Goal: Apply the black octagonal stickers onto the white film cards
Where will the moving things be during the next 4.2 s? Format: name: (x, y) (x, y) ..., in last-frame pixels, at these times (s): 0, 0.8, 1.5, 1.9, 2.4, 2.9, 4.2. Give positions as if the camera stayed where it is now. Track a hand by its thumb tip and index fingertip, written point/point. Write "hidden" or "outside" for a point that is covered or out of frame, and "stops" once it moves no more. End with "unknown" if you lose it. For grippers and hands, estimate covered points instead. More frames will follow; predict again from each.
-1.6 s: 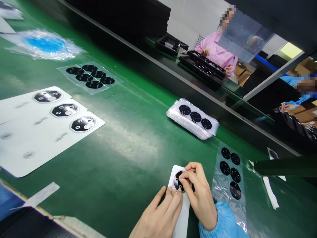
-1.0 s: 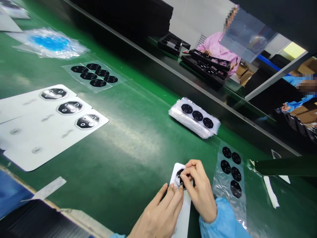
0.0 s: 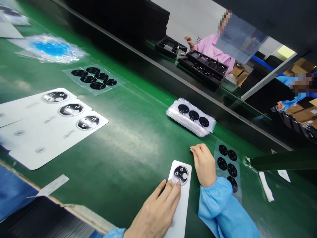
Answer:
white phone back card: (180, 202) (181, 212) (186, 227) (193, 230) (195, 230) (199, 227) (196, 209)
left hand: (170, 201)/(181, 186) (172, 204)/(183, 192) (182, 194)/(183, 181) (202, 189)/(204, 180) (203, 192)/(201, 182) (206, 195)/(200, 179) (197, 180)/(193, 171)
right hand: (195, 151)/(189, 152) (190, 165)/(190, 174) (201, 170)/(202, 180) (210, 176)/(205, 182) (210, 173)/(205, 176) (211, 174)/(207, 179) (235, 189)/(233, 181)

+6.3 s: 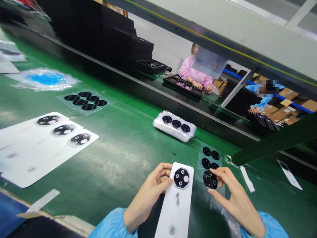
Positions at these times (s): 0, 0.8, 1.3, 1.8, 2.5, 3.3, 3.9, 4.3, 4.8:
white phone back card: (176, 204) (175, 206) (175, 207) (175, 207) (171, 208) (169, 211) (169, 210) (169, 209) (174, 212)
black octagonal sticker: (210, 179) (183, 181) (183, 180) (182, 181) (180, 183) (180, 184) (180, 184) (179, 182) (181, 184)
left hand: (177, 179)/(175, 171) (177, 180)/(176, 173) (177, 180)/(176, 174) (177, 179)/(178, 171) (177, 178)/(179, 169) (179, 179)/(179, 171) (176, 178)/(178, 170) (176, 175)/(176, 168) (185, 191)/(179, 168)
right hand: (212, 187)/(210, 172) (189, 189)/(183, 176) (188, 188)/(182, 175) (189, 189)/(181, 178) (184, 191)/(180, 176) (183, 189)/(180, 179) (181, 196)/(179, 177) (188, 177)/(186, 171) (186, 186)/(185, 180)

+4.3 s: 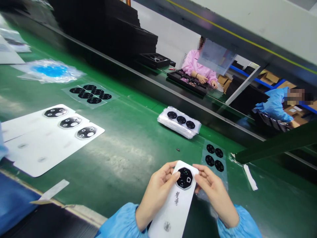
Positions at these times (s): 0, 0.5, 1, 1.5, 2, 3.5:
white phone back card: (175, 204) (180, 206) (181, 208) (182, 209) (182, 213) (190, 206)
black octagonal sticker: (184, 178) (186, 180) (187, 182) (188, 188) (187, 190) (193, 182)
left hand: (182, 171)/(181, 164) (191, 187)/(184, 164) (189, 187)/(187, 169) (193, 177)/(184, 183) (192, 175)/(184, 183) (191, 176)/(186, 184)
right hand: (194, 173)/(191, 168) (192, 182)/(190, 176) (194, 177)/(193, 181) (194, 176)/(196, 189) (194, 182)/(194, 188) (200, 176)/(197, 174)

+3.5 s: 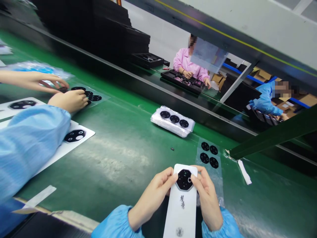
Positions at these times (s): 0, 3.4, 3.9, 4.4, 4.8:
white phone back card: hidden hidden hidden (179, 218) (164, 232)
left hand: (183, 174)/(179, 182) outside unknown

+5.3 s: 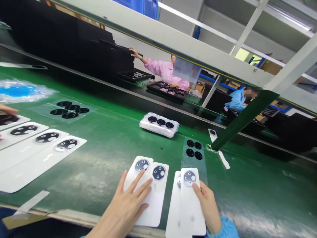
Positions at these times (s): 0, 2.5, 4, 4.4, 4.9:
white phone back card: (191, 202) (203, 194) stops
left hand: (151, 199)/(155, 190) (222, 208)/(214, 222) (200, 205)/(201, 195) (198, 208)/(200, 197) (201, 207)/(200, 197)

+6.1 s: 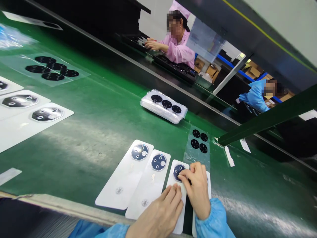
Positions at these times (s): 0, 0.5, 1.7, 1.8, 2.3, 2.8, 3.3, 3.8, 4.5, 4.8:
left hand: (176, 208)/(180, 199) (176, 206)/(179, 199) (156, 193)/(160, 182) (155, 192)/(160, 182) (154, 192)/(159, 182) (154, 191)/(159, 182) (154, 191)/(159, 182) (156, 192)/(157, 183) (131, 184)/(139, 173) (132, 184)/(140, 173)
right hand: (184, 173)/(180, 177) (182, 167)/(178, 170) (162, 161)/(159, 166) (164, 160)/(160, 164) (162, 163)/(158, 167) (162, 159)/(159, 164) (159, 156)/(155, 160) (150, 151)/(147, 155) (139, 152)/(135, 156) (138, 153)/(133, 157)

